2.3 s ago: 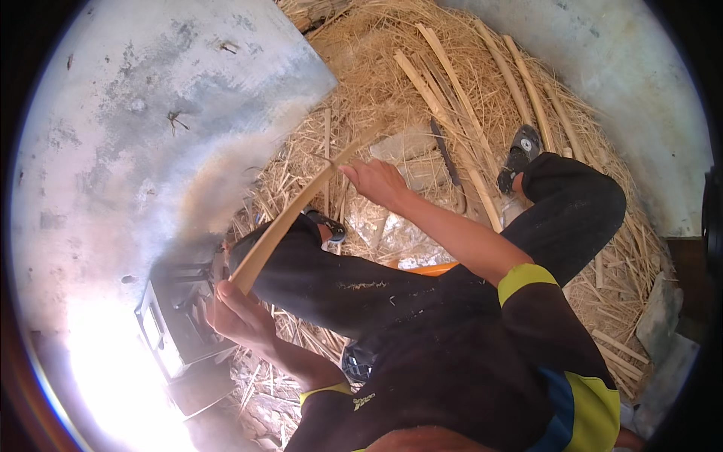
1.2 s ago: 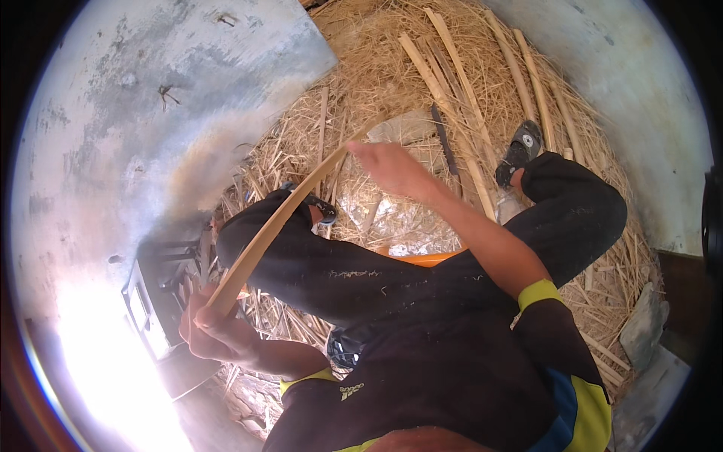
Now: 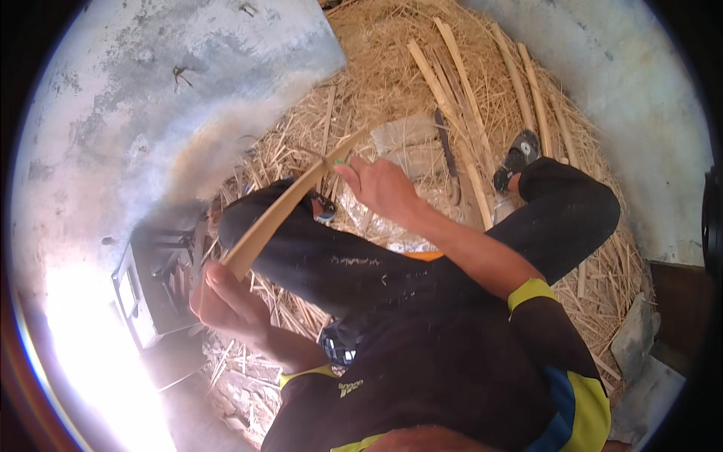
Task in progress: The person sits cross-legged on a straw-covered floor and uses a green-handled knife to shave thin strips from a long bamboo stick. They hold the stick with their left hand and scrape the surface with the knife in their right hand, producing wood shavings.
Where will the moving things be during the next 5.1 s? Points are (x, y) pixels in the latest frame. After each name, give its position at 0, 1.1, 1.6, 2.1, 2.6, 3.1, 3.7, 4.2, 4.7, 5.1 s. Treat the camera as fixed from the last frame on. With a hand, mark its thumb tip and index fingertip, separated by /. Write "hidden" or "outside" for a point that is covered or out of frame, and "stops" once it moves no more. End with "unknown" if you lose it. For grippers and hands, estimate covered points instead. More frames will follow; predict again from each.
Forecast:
long flat bamboo strip: (294, 195) (291, 187) (289, 195) (296, 201) (302, 214) (308, 208) (310, 211) (321, 196) (301, 200) (298, 205)
green-handled knife: (336, 165) hidden hidden (300, 220) (313, 230) (345, 197) (324, 257) (320, 239) (323, 205) (347, 184)
left hand: (207, 266)/(237, 274) (189, 273)/(223, 277) (183, 291)/(203, 276) (254, 265)/(251, 275) (296, 253)/(260, 277) (288, 260)/(258, 273) (296, 285)/(266, 283) (250, 257)/(282, 277) (224, 251)/(274, 277) (228, 252)/(272, 275)
right hand: (347, 167)/(367, 182) (376, 131)/(378, 145) (433, 159)/(439, 163) (316, 217)/(338, 227) (327, 240)/(353, 237) (351, 216)/(369, 219) (338, 267)/(360, 274) (328, 255)/(352, 257) (331, 217)/(357, 225) (353, 188)/(371, 199)

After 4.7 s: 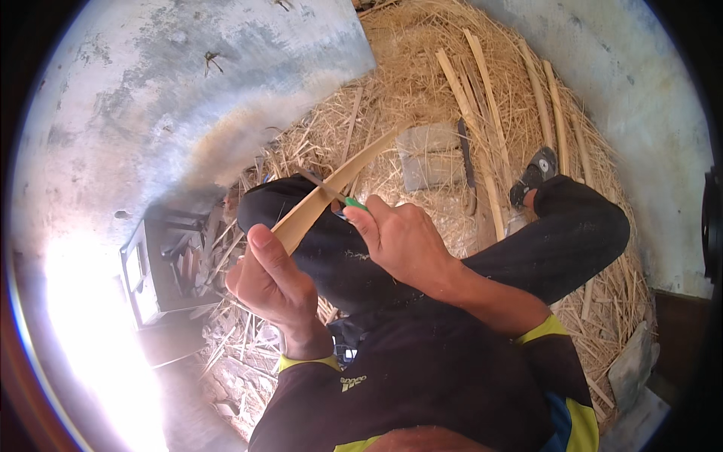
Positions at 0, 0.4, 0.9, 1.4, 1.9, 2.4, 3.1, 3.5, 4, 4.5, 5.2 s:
long flat bamboo strip: (329, 189) (326, 193) (328, 191) (333, 188) (333, 184) (330, 174) (334, 186) (341, 197) (346, 192) (338, 191) (327, 196)
green-handled knife: (346, 200) (370, 183) (375, 168) (382, 155) (389, 152) (396, 133) (344, 211) (371, 190) (376, 194) (362, 197) (376, 174)
left hand: (251, 227)/(293, 261) (254, 229)/(290, 259) (252, 229)/(290, 253) (249, 230)/(287, 254) (234, 232)/(277, 254) (232, 224)/(267, 242) (261, 233)/(274, 260) (310, 238)/(289, 268) (294, 233)/(292, 265) (262, 237)/(292, 247) (244, 237)/(286, 248)
right hand: (353, 212)/(376, 223) (376, 187)/(392, 200) (377, 172)/(395, 188) (386, 156)/(400, 175) (388, 155)/(399, 166) (402, 136)/(412, 151) (363, 226)/(368, 213) (384, 211)/(397, 206) (379, 216)/(393, 212) (373, 210)/(386, 209) (383, 186)/(396, 184)

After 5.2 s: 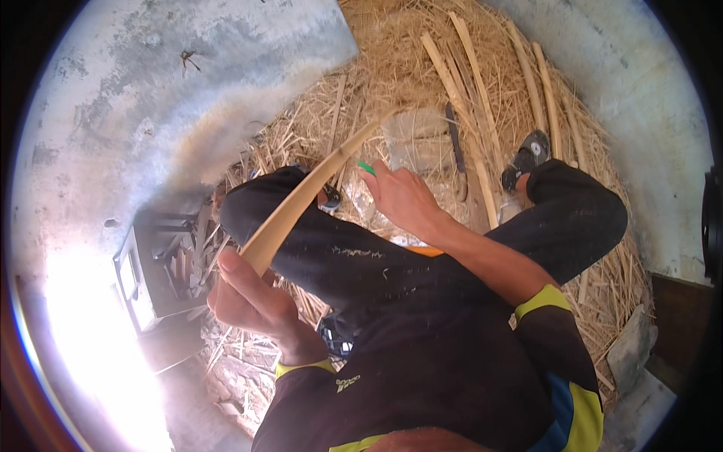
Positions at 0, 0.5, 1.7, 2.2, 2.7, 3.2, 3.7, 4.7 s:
long flat bamboo strip: (303, 195) (308, 190) (292, 191) (324, 209) (304, 207) (310, 207) (312, 203) (288, 170)
green-handled knife: (359, 164) (374, 145) (351, 171) (331, 213) (330, 195) (365, 175) (384, 148) (389, 149)
left hand: (218, 249)/(266, 253) (212, 255)/(263, 270) (247, 243)/(229, 243) (306, 256)/(280, 258) (280, 246)/(254, 247) (284, 242)/(263, 242) (285, 247)/(262, 247) (206, 231)/(205, 226)
right hand: (367, 176)/(382, 173) (379, 157)/(389, 156) (360, 189)/(365, 175) (346, 232)/(367, 221) (345, 220)/(363, 212) (373, 193)/(386, 185) (388, 161)/(398, 161) (394, 158)/(407, 155)

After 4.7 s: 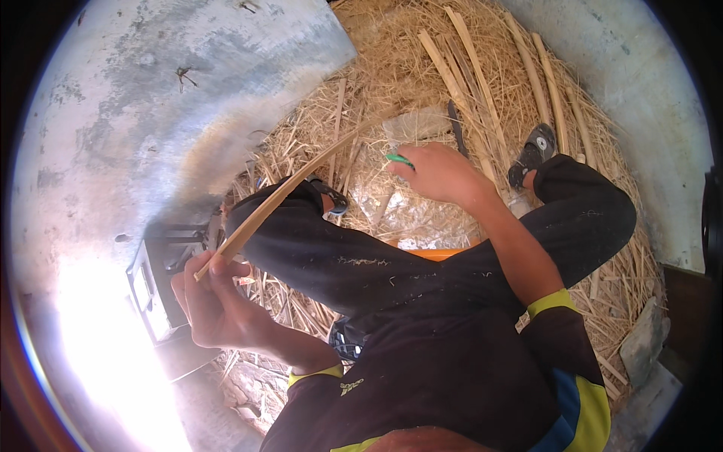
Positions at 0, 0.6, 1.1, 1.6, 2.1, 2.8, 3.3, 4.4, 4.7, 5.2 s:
long flat bamboo strip: (284, 190) (291, 186) (274, 168) (278, 175) (280, 171) (274, 202) (285, 205) (294, 201) stops
green-handled knife: (389, 156) (388, 126) (362, 152) (378, 120) (419, 126) (342, 175) (337, 190) (364, 163) (362, 164) (369, 152)
left hand: (208, 254)/(207, 249) (210, 269)/(212, 263) (175, 235)/(183, 232) (187, 244)/(196, 244) (188, 238)/(197, 235) (222, 250)/(220, 248) (237, 254)/(241, 261) (229, 257)/(233, 266) (224, 259)/(230, 271) (216, 261)/(219, 266)
right hand: (393, 165)/(408, 161) (400, 134)/(403, 132) (367, 159)/(370, 149) (385, 127)/(395, 128) (415, 136)/(427, 139) (346, 195)/(358, 182) (344, 207)/(358, 198) (368, 175)/(381, 170) (367, 175)/(377, 168) (369, 166)/(378, 160)

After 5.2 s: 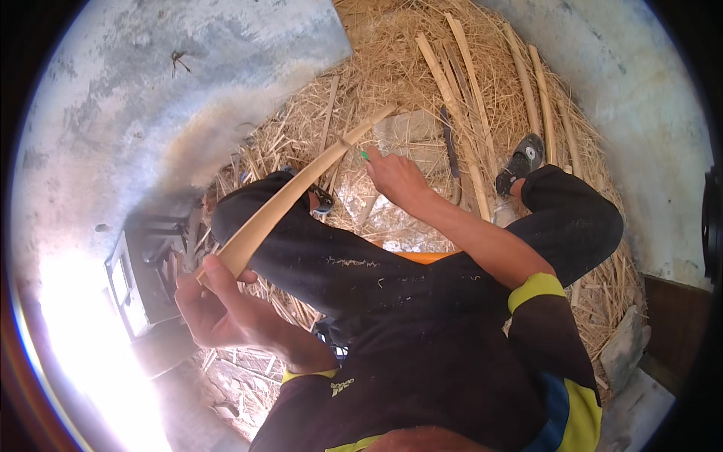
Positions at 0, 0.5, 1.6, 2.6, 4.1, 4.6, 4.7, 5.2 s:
long flat bamboo strip: (289, 195) (301, 189) (291, 198) (308, 229) (303, 209) (298, 218) (298, 218) (299, 236)
green-handled knife: (363, 154) (384, 139) (378, 117) (325, 263) (314, 206) (331, 203) (359, 178) (377, 161)
left hand: (206, 261)/(208, 266) (206, 263)/(214, 273) (237, 265)/(229, 264) (281, 271)/(266, 269) (258, 259)/(250, 255) (243, 283)/(244, 279) (238, 282)/(239, 277) (234, 316)/(240, 306)
right hand: (362, 167)/(371, 162) (395, 156)/(398, 150) (379, 132)/(385, 133) (342, 266)/(359, 256) (329, 227)/(343, 212) (353, 213)/(366, 204) (357, 203)/(369, 195) (382, 178)/(384, 171)

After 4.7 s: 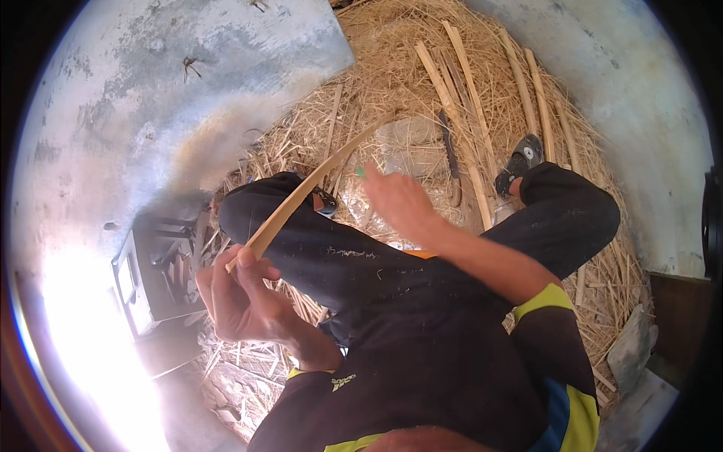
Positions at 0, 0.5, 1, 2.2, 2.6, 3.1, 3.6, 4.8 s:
long flat bamboo strip: (298, 195) (298, 210) (295, 228) (290, 217) (284, 230) (267, 245) (244, 266) (286, 238)
green-handled knife: (358, 171) (376, 159) (377, 165) (360, 165) (385, 156) (292, 272) (291, 261) (328, 202)
left hand: (240, 251)/(242, 248) (234, 280)/(241, 274) (195, 409)/(196, 372) (156, 368)/(149, 332) (167, 412)/(169, 358) (160, 407)/(178, 347) (162, 415)/(166, 343) (157, 396)/(176, 352)
right hand: (356, 193)/(367, 187) (381, 174)/(383, 168) (383, 174)/(391, 170) (389, 177)/(394, 174) (392, 168)/(398, 169) (312, 277)/(329, 264) (308, 296)/(329, 286) (348, 213)/(360, 204)

